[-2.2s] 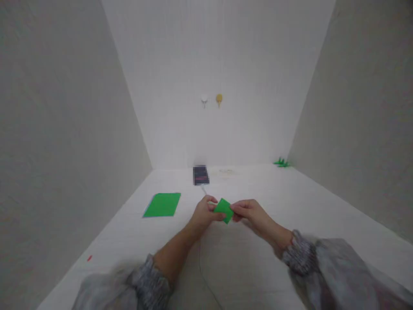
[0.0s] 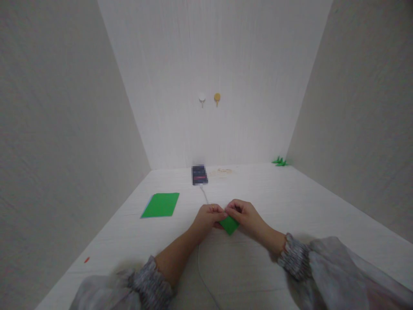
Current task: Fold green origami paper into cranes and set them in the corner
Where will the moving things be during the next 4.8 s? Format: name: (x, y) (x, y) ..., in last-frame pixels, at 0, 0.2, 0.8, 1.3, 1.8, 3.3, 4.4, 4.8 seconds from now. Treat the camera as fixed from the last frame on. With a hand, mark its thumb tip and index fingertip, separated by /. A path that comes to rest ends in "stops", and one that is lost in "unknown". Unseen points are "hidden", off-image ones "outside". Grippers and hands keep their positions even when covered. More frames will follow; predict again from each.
folded green origami paper: (229, 224) (230, 224) (234, 216) (228, 214) (226, 220) (221, 207) stops
left hand: (230, 215)/(224, 216) (229, 213)/(226, 216) (225, 211)/(224, 216) (228, 213)/(224, 211) (226, 210)/(223, 210) (222, 206)/(214, 201) (223, 209)/(222, 205) (218, 202)/(218, 207)
right hand: (226, 210)/(228, 214) (227, 208)/(229, 214) (231, 204)/(233, 208) (226, 209)/(226, 214) (227, 209)/(230, 220) (228, 207)/(227, 198) (230, 210)/(229, 207) (229, 213)/(229, 208)

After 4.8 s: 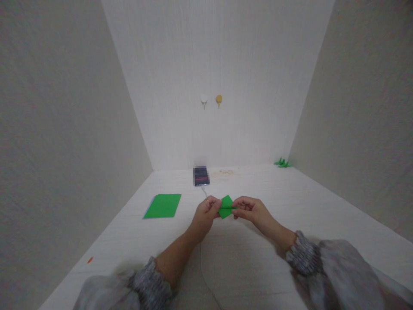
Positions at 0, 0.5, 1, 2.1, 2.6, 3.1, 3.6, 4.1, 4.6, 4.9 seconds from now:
left hand: (222, 201)/(221, 207) (224, 202)/(222, 204) (226, 205)/(219, 208) (226, 206)/(217, 207) (227, 206)/(219, 209) (226, 204)/(218, 206) (226, 203)/(218, 205) (228, 207)/(222, 209) (230, 208)/(222, 208) (228, 204)/(218, 202)
right hand: (233, 212)/(233, 207) (235, 207)/(236, 207) (233, 208)/(234, 208) (237, 204)/(235, 202) (233, 208)/(234, 214) (232, 208)/(234, 217) (232, 208)/(234, 217) (231, 209)/(234, 219) stops

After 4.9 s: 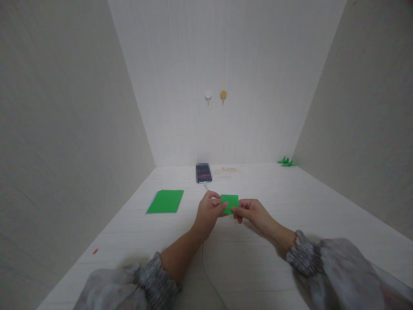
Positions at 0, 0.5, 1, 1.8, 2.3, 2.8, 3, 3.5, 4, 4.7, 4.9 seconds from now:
folded green origami paper: (230, 204) (231, 208) (227, 206) (226, 203) (226, 208) (222, 206) (221, 210) (224, 210) (230, 208) (232, 211) (233, 211)
left hand: (229, 202)/(219, 199) (233, 211)/(222, 198) (229, 208)/(218, 194) (224, 202)/(217, 192) (226, 205)/(218, 192) (223, 198)/(217, 192) (225, 203)/(218, 193) (228, 204)/(223, 202) (231, 215)/(232, 199) (233, 222)/(235, 201) (233, 222)/(236, 201)
right hand: (232, 209)/(235, 216) (231, 214)/(231, 218) (231, 212)/(232, 217) (231, 209)/(233, 217) (230, 213)/(232, 215) (231, 208)/(232, 206) (231, 217)/(229, 207) (232, 213)/(231, 217) (236, 203)/(237, 208) stops

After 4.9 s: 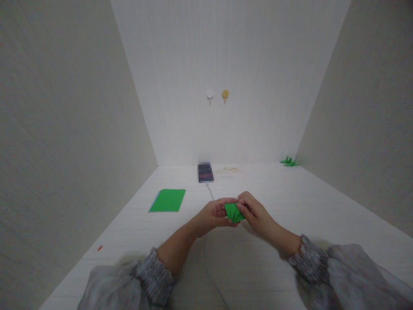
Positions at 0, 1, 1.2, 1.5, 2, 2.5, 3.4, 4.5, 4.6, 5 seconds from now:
left hand: (234, 224)/(237, 202) (239, 224)/(238, 203) (238, 224)/(236, 203) (238, 217)/(231, 199) (234, 214)/(225, 200) (234, 212)/(224, 199) (233, 211)/(227, 205) (237, 216)/(227, 202) (237, 216)/(227, 202) (235, 218)/(228, 207)
right hand: (239, 204)/(241, 211) (239, 206)/(240, 211) (238, 206)/(240, 211) (237, 206)/(241, 211) (235, 207)/(237, 212) (235, 204)/(240, 209) (233, 208)/(237, 210) (235, 209)/(238, 201) stops

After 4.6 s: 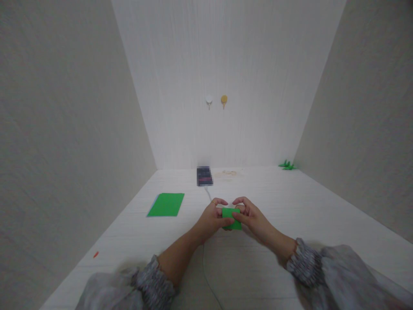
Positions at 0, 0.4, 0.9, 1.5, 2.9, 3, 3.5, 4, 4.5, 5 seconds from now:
folded green origami paper: (232, 218) (234, 217) (235, 215) (236, 215) (232, 222) (232, 220) (227, 219) (227, 215) (231, 224) (231, 228)
left hand: (235, 220)/(226, 206) (234, 222)/(227, 210) (231, 225)/(225, 208) (234, 222)/(226, 208) (237, 229)/(228, 209) (236, 232)/(228, 210) (234, 228)/(223, 210) (234, 221)/(222, 207) (227, 219)/(225, 216) (224, 222)/(226, 221)
right hand: (234, 213)/(237, 205) (234, 212)/(239, 203) (235, 210)/(241, 201) (237, 210)/(242, 201) (233, 217)/(236, 205) (233, 217)/(236, 205) (231, 220)/(231, 206) (232, 214)/(234, 207) (231, 218)/(233, 215) (237, 222)/(234, 222)

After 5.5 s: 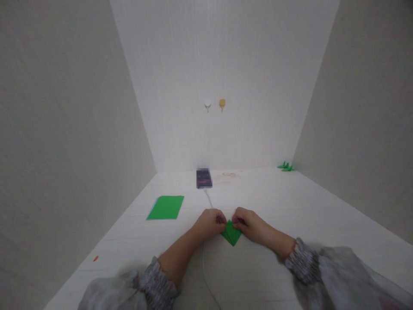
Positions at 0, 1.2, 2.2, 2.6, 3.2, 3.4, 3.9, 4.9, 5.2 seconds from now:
folded green origami paper: (231, 232) (236, 240) (234, 237) stops
left hand: (222, 227)/(225, 224) (226, 235)/(231, 236) (227, 236)/(228, 238) (224, 234)/(226, 229) (226, 236)/(226, 239) (227, 236)/(225, 239) (228, 235)/(227, 237) (232, 232)/(228, 235) (230, 230)/(225, 235)
right hand: (237, 224)/(234, 225) (239, 232)/(236, 236) (243, 235)/(239, 239) (242, 236)/(239, 239) (242, 236)/(237, 239) (242, 233)/(238, 237) (241, 234)/(233, 235) (242, 233)/(237, 234) (241, 232)/(239, 234)

